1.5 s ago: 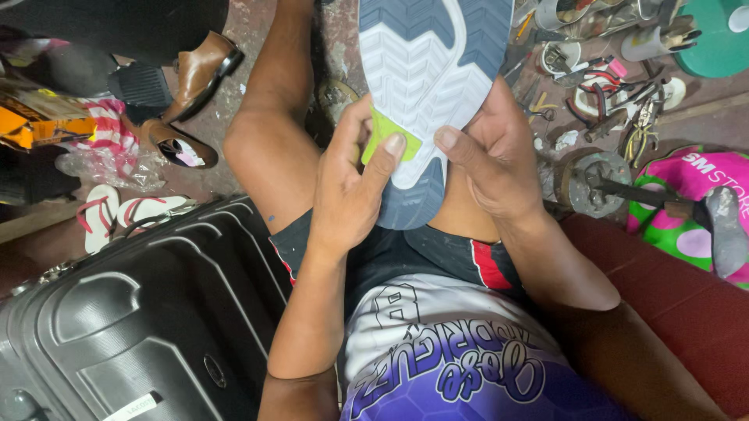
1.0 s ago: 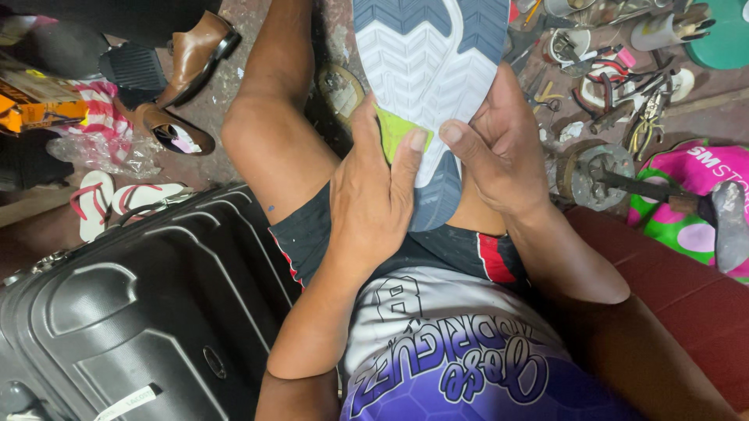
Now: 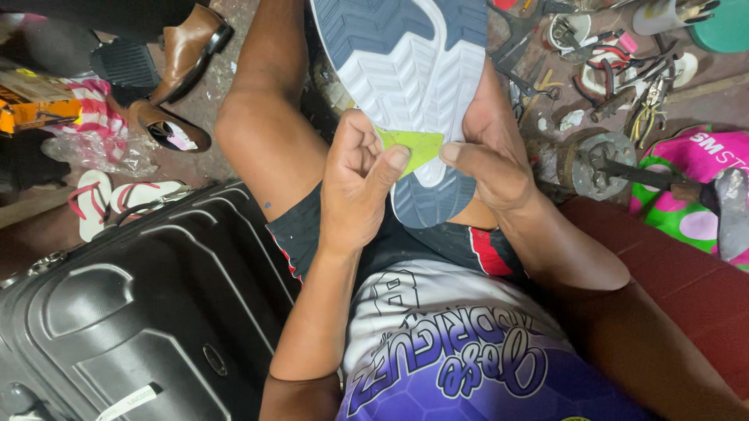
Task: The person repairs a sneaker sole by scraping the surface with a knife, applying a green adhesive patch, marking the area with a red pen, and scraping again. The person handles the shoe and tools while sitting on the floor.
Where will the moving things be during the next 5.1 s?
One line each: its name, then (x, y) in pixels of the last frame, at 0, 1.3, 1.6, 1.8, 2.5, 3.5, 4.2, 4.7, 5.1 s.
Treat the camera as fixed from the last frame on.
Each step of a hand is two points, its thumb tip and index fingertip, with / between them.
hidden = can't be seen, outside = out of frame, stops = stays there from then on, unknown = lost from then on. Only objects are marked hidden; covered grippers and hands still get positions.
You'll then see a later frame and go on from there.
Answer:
white and blue-grey sneaker sole: (414, 89) (419, 88) (447, 57) (449, 67) (423, 103) (365, 108) (381, 111) (364, 105) (368, 112)
lime green patch: (412, 149) (418, 160) (449, 153) (446, 152) (435, 163) (370, 171) (367, 175) (355, 156) (357, 162)
left hand: (400, 150)/(393, 140) (431, 168)/(400, 149) (479, 166)/(438, 122) (468, 150)/(436, 123) (423, 161)/(407, 157) (365, 175)/(357, 158) (364, 173)/(354, 149) (344, 159)/(336, 140) (345, 162)/(340, 144)
right hand: (452, 153)/(448, 41) (442, 141)/(417, 73) (473, 130)/(433, 76) (472, 134)/(433, 76) (454, 140)/(397, 80) (396, 164)/(380, 75) (396, 168)/(396, 87) (385, 161)/(385, 63) (379, 171)/(395, 58)

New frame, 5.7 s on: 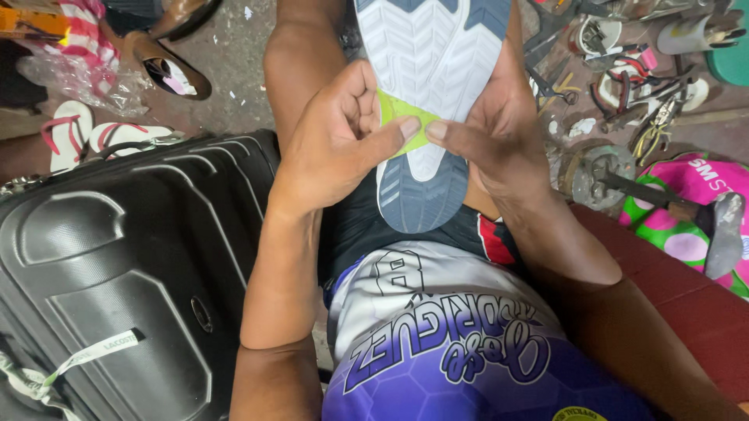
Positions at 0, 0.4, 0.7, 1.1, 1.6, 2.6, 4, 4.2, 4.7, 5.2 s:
white and blue-grey sneaker sole: (431, 76) (429, 79) (402, 33) outside outside (504, 78) (458, 48) (459, 46) (475, 15) (521, 67)
lime green patch: (404, 123) (411, 130) (413, 91) (410, 22) (410, 122) (440, 129) (400, 30) (403, 28) (412, 49) (446, 118)
left hand: (410, 125)/(410, 84) (423, 130)/(425, 75) (411, 85)/(397, 37) (401, 19)/outside (438, 108)/(412, 73) (429, 148)/(406, 110) (400, 51)/(388, 16) (406, 52)/(385, 19) (429, 69)/(392, 20) (445, 122)/(413, 79)
right hand: (437, 127)/(461, 26) (449, 128)/(450, 18) (532, 83)/outside (564, 147)/(543, 43) (551, 135)/outside (469, 128)/(497, 92) unknown

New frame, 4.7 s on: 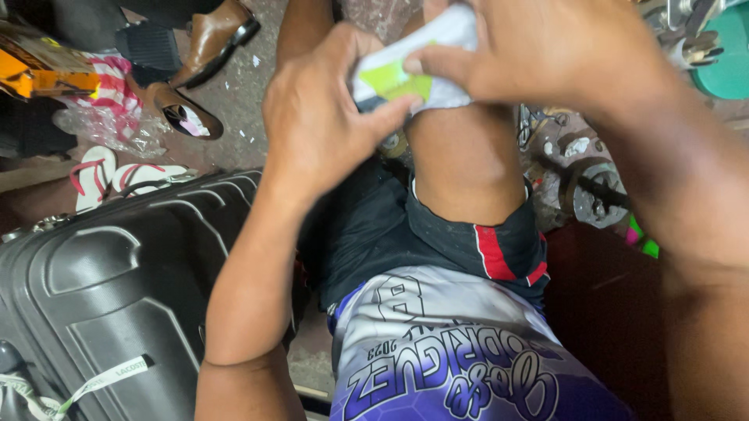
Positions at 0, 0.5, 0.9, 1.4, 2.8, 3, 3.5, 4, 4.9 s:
white and blue-grey sneaker sole: (451, 47) (495, 91) (479, 96) (488, 90) (516, 78) (517, 76) (457, 63) (402, 53) (479, 56)
lime green patch: (397, 81) (431, 141) (438, 135) (442, 133) (446, 109) (447, 100) (398, 92) (365, 88) (419, 104)
left hand: (413, 98)/(375, 59) (433, 144)/(395, 110) (425, 139)/(422, 148) (428, 131)/(419, 146) (451, 121)/(440, 110) (449, 113)/(445, 90) (391, 118)/(407, 66) (392, 132)/(399, 98) (402, 114)/(395, 103)
right hand: (425, 67)/(458, 29) (451, 141)/(491, 103) (459, 136)/(495, 103) (463, 135)/(502, 103) (647, 82)/(643, 75) (569, 120)/(568, 116) (568, 163)/(566, 166) (539, 148)/(540, 147) (503, 33)/(510, 31)

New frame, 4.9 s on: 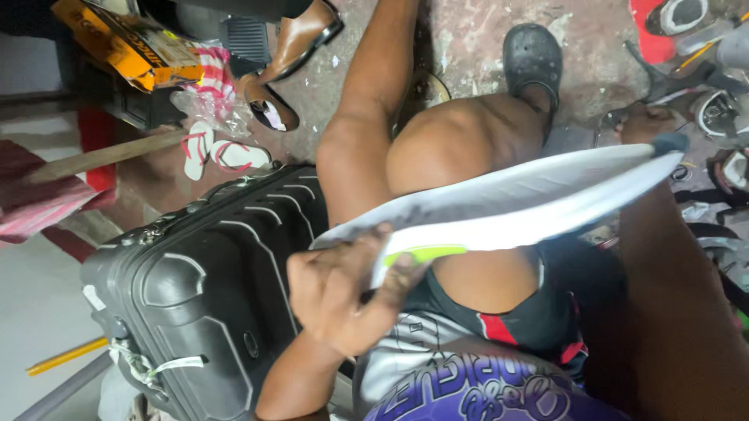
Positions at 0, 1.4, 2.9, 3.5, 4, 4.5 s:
white and blue-grey sneaker sole: (503, 210) (458, 260) (488, 252) (487, 252) (486, 255) (482, 256)
lime green patch: (425, 254) (419, 287) (419, 277) stops
red ballpoint pen: hidden (500, 380) (471, 345) (483, 350) (503, 347) (498, 344)
left hand: (410, 253)/(394, 262) (414, 278)/(411, 303) (426, 277)/(419, 304) (432, 275)/(419, 298) (429, 281)/(419, 302) (427, 279)/(418, 298)
right hand: (611, 61)/(623, 58) (445, 317)/(447, 309) (427, 309)/(431, 304) (434, 310)/(438, 310) (452, 315)/(450, 305) (438, 305)/(445, 304)

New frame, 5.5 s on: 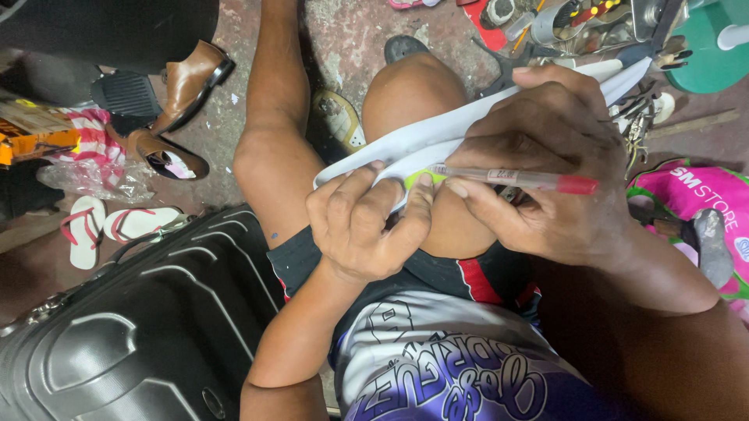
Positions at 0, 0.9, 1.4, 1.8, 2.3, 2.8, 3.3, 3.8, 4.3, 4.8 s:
white and blue-grey sneaker sole: (468, 129) (474, 127) (474, 127) (476, 128) (482, 129) (486, 127) (511, 120) (503, 118) (505, 118) (495, 124)
lime green patch: (423, 178) (434, 170) (430, 173) (436, 171) (443, 170) (445, 167) (447, 164) (443, 160) (444, 161) (449, 164)
red ballpoint pen: (515, 178) (549, 165) (524, 172) (540, 168) (566, 171) (656, 149) (588, 230) (561, 218) (554, 219) (580, 209)
left hand: (425, 182)/(425, 189) (428, 182)/(424, 186) (433, 186)/(432, 182) (432, 184)/(429, 183) (436, 178)/(429, 186) (438, 176)/(429, 182) (441, 171)/(430, 174) (441, 173)/(426, 169) (442, 173)/(426, 172) (438, 177)/(433, 176)
right hand: (453, 180)/(460, 156) (470, 164)/(486, 146) (463, 172)/(469, 150) (474, 167)/(484, 146) (494, 164)/(508, 145) (535, 161)/(554, 150) (529, 181)/(537, 174) (512, 173)/(514, 168) (506, 170)/(510, 165) (509, 169)/(524, 162)

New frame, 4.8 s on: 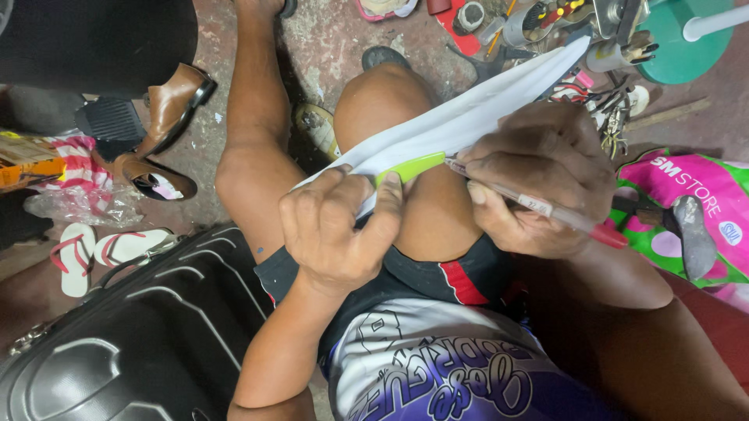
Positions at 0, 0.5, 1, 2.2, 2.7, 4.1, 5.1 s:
white and blue-grey sneaker sole: (451, 126) (449, 126) (443, 131) (446, 128) (443, 133) (450, 127) (466, 126)
red ballpoint pen: (535, 203) (517, 198) (511, 195) (536, 181) (525, 170) (508, 168) (546, 215)
right hand: (468, 168)/(476, 161) (456, 178)/(459, 168) (453, 177)/(452, 163) (473, 170)/(478, 159) (454, 168)/(472, 161) (446, 168)/(459, 153) (485, 175)/(492, 164)

